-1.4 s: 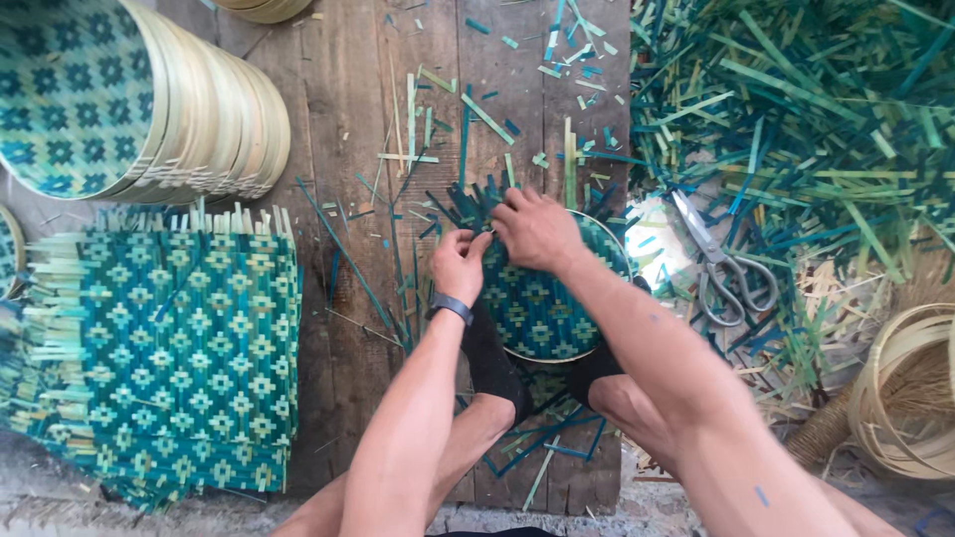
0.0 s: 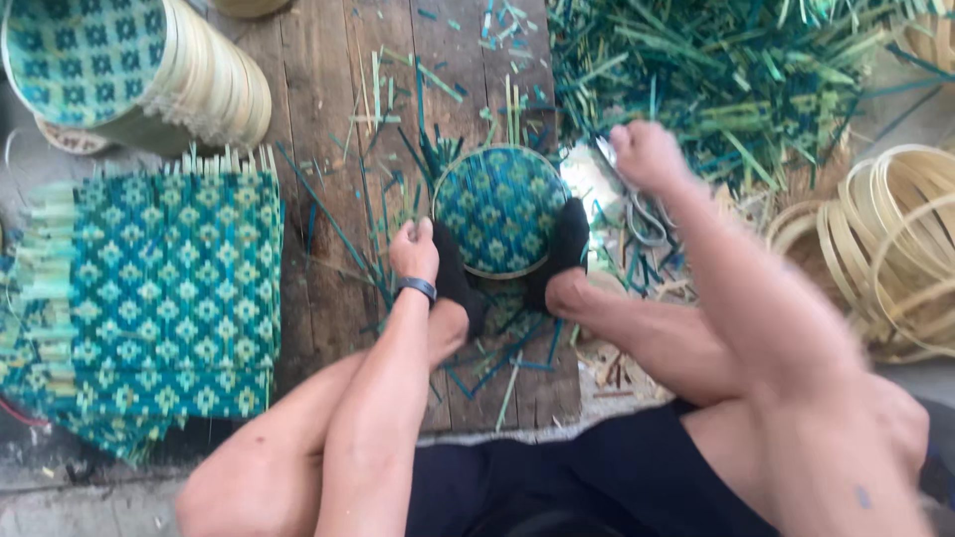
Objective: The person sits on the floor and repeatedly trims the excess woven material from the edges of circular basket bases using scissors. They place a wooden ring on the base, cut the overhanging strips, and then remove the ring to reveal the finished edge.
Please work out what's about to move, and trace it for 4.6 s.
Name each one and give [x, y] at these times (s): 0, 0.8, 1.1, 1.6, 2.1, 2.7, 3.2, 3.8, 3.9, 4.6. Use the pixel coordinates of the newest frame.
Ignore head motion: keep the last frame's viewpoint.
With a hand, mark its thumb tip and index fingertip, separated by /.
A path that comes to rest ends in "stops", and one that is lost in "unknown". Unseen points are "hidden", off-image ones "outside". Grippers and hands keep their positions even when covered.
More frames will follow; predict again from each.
round green woven basket base with bamboo rim: [501, 210] [499, 173] [506, 221] [506, 211] [514, 208] [525, 214] [509, 206] [517, 210] stops
round wooden mold: hidden hidden [505, 209] [504, 200] [514, 197] [529, 202] [515, 193] [520, 199] stops
metal scissors: [630, 197] [630, 197] [630, 197] [630, 197] [630, 197] [630, 197] [639, 204] [598, 215] [600, 212] [591, 188]
left hand: [426, 219]/[415, 221] [399, 197]/[413, 198] [417, 221]/[427, 226] [412, 225]/[411, 223] [409, 209]/[406, 206] [534, 234]/[517, 168] [548, 200]/[480, 170] [554, 198]/[473, 183] [555, 199]/[474, 184] [553, 215]/[486, 180]
right hand: [613, 133]/[624, 146] [598, 164]/[585, 169] [607, 162]/[584, 176] [483, 231]/[504, 156] [497, 233]/[498, 161] [606, 193]/[622, 167] [652, 242]/[661, 225] [596, 227]/[625, 225] [602, 224]/[629, 222] [602, 198]/[625, 177]

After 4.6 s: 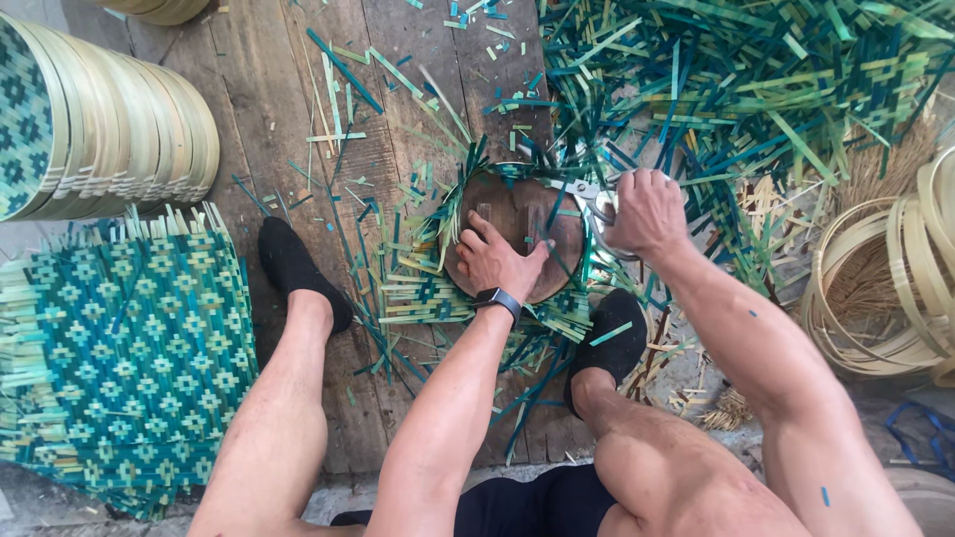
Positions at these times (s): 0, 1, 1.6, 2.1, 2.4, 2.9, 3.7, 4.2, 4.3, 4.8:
round green woven basket base with bamboo rim: [515, 242] [508, 256] [510, 257] [512, 258] [503, 257] stops
round wooden mold: [515, 239] [508, 255] [510, 255] [512, 258] [503, 256] stops
metal scissors: [597, 201] [607, 201] [592, 203] [587, 209] hidden hidden [569, 211] [558, 194] [557, 197] [553, 206]
ragged green woven offcut: hidden [654, 138] [630, 164] [636, 198] [633, 210] [619, 224] [622, 235] [627, 213] [627, 208] [632, 229]
left hand: [548, 250]/[469, 212] [523, 291]/[511, 213] [508, 307]/[534, 227] [544, 255]/[474, 227] [541, 255]/[478, 224] [536, 285]/[496, 217] [533, 290]/[501, 221] [516, 294]/[518, 228] [519, 289]/[518, 228] [509, 297]/[487, 237]
right hand: [609, 217]/[638, 190] [616, 216]/[642, 182] [604, 216]/[626, 183] [630, 219]/[632, 208] [633, 207]/[635, 194] [632, 218]/[636, 192] [627, 207]/[632, 195] [641, 181]/[636, 183] [643, 180]/[639, 188] [595, 232]/[605, 197]

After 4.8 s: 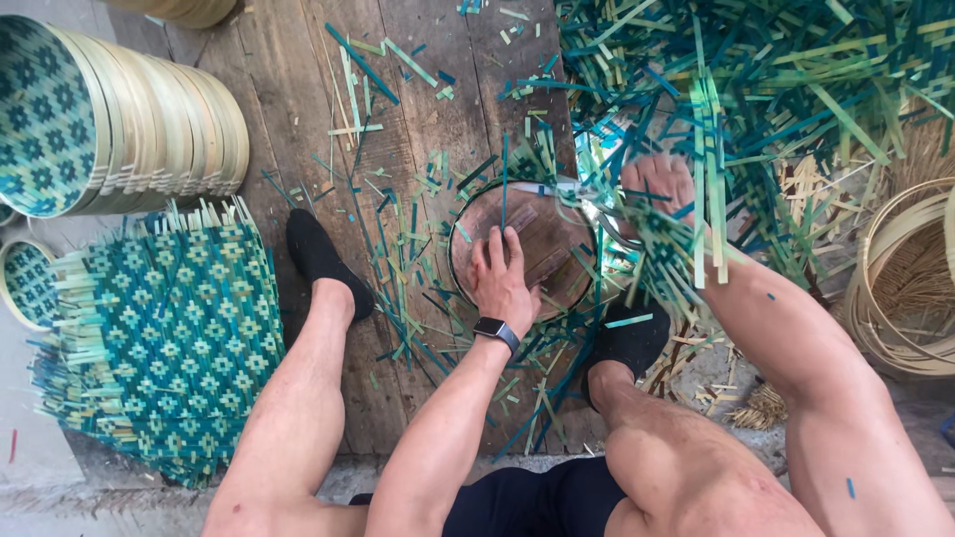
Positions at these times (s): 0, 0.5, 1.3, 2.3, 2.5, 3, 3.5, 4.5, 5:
round green woven basket base with bamboo rim: [524, 251] [523, 258] [510, 260] [522, 250] [521, 246] [523, 247] [515, 247] [523, 219] [518, 225]
round wooden mold: [524, 251] [524, 257] [511, 259] [519, 251] [518, 248] [523, 252] [514, 249] [524, 219] [519, 224]
metal scissors: [582, 194] [600, 199] [667, 157] [841, 102] [762, 152] [749, 154] stops
ragged green woven offcut: [668, 216] [662, 190] [658, 178] [878, 39] hidden hidden hidden hidden hidden
left hand: [534, 288]/[510, 227] [516, 293]/[525, 233] [492, 284]/[531, 246] [510, 231]/[494, 205] [537, 197]/[541, 168] [555, 192]/[555, 179] [460, 213]/[454, 210] [493, 280]/[491, 286] [491, 279]/[493, 281]
right hand: [628, 220]/[639, 183] [629, 214]/[635, 175] [696, 174]/[698, 168] [801, 138]/[870, 142] [729, 210]/[795, 177] [589, 243]/[593, 243] [581, 273]/[595, 265] [589, 247]/[596, 242] [576, 241]/[606, 220]

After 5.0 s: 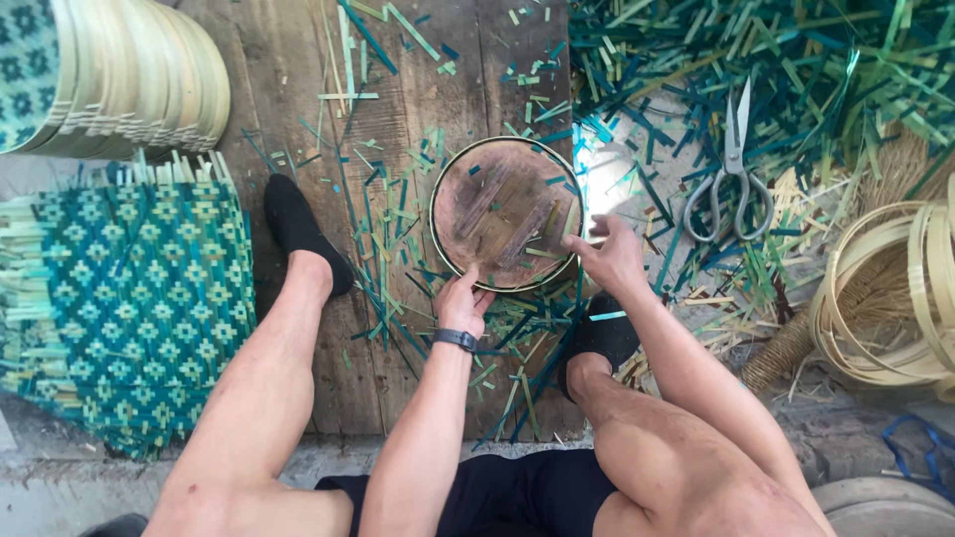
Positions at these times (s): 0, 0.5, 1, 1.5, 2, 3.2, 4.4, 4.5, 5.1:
round green woven basket base with bamboo rim: [506, 215] [520, 212] [486, 203] [442, 32] hidden hidden hidden hidden hidden
round wooden mold: [506, 213] [539, 219] [573, 244] [652, 255] [538, 203] [508, 200] [508, 200] [508, 200] hidden
square green patterned woven mat: [142, 280] [142, 280] [142, 280] [142, 280] [142, 280] [127, 305] [153, 295] [125, 309] [457, 153]
left hand: [473, 267]/[474, 269] [507, 260]/[479, 242] [436, 216]/[424, 195] [403, 146]/[412, 145] [263, 295]/[160, 258] [202, 355]/[176, 335] [138, 376]/[139, 385] [83, 393]/[79, 393] [380, 225]/[362, 195]
right hand: [564, 237]/[594, 218] [577, 194]/[535, 208] [627, 224]/[577, 225] [705, 255]/[664, 244] [604, 201]/[573, 189] [580, 256]/[567, 254] [586, 260]/[573, 257] [587, 259]/[573, 256] [586, 203]/[569, 183]

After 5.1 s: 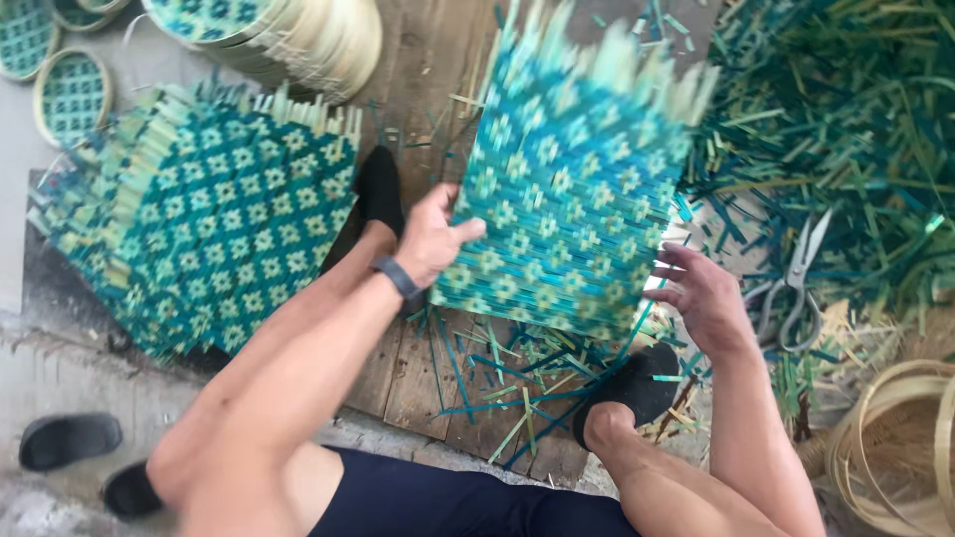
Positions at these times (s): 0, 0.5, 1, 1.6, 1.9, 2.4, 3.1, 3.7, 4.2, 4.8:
square green patterned woven mat: [570, 186] [582, 235] [564, 224] [598, 228] stops
thin bamboo hoop: hidden hidden hidden outside outside [713, 308] [651, 229] [592, 235] [590, 235] [591, 249]
left hand: [486, 223]/[479, 194] [505, 254]/[499, 240] [500, 238]/[475, 211] [510, 192]/[490, 164] [713, 227]/[723, 185] [586, 182]/[603, 206] [517, 181]/[535, 192] [518, 228]/[514, 213] [517, 229]/[510, 213] [521, 236]/[516, 218]
right hand: [677, 262]/[657, 243] [644, 270]/[651, 262] [803, 327]/[844, 319] outside outside [861, 277]/[840, 231] [788, 249]/[800, 199] [665, 252]/[678, 228] [663, 252]/[675, 248] [666, 263]/[683, 257]

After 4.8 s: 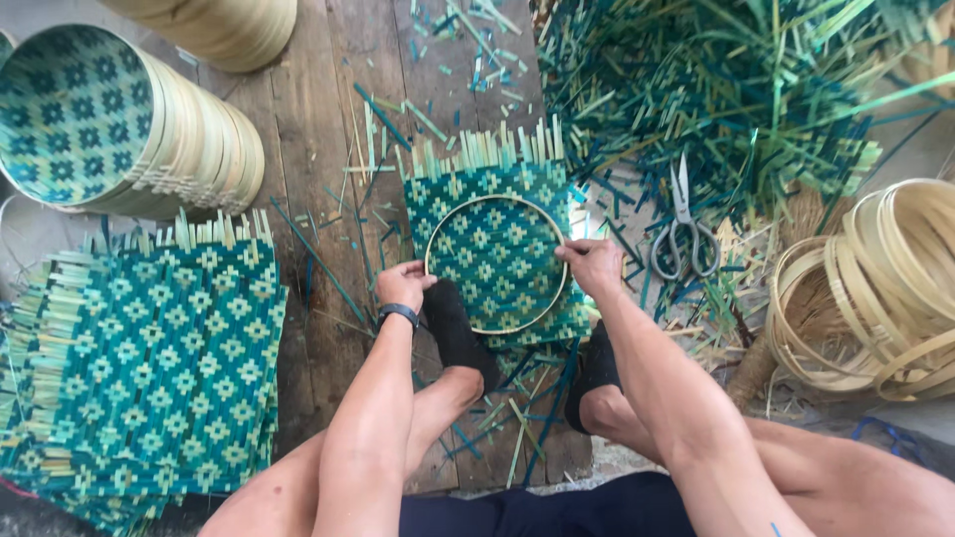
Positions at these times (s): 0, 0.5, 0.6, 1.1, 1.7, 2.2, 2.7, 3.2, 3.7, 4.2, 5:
square green patterned woven mat: [495, 246] [495, 246] [495, 246] [503, 243] [505, 248] [509, 252] [498, 258] [500, 271] [506, 282] [511, 278] [507, 262]
thin bamboo hoop: [497, 264] [494, 267] [499, 270] [507, 276] [507, 274] [505, 276] [498, 278] [501, 283] [507, 287] [518, 283] [508, 263]
left hand: [434, 277]/[424, 264] [430, 274]/[424, 271] [435, 273]/[425, 268] [483, 211]/[477, 212] [484, 204]/[480, 206] [487, 209]/[486, 207] [485, 209]/[480, 214] [487, 213]/[480, 215] [455, 231]/[450, 236] [446, 256]/[441, 266] [419, 274]/[417, 273]
right hand: [559, 251]/[571, 242] [561, 246]/[567, 240] [562, 243]/[567, 238] [487, 342]/[477, 287] [484, 329]/[473, 296] [517, 213]/[516, 191] [524, 204]/[539, 208] [500, 193]/[506, 196] [476, 203]/[495, 212] [447, 222]/[470, 223] [700, 245]/[712, 239]

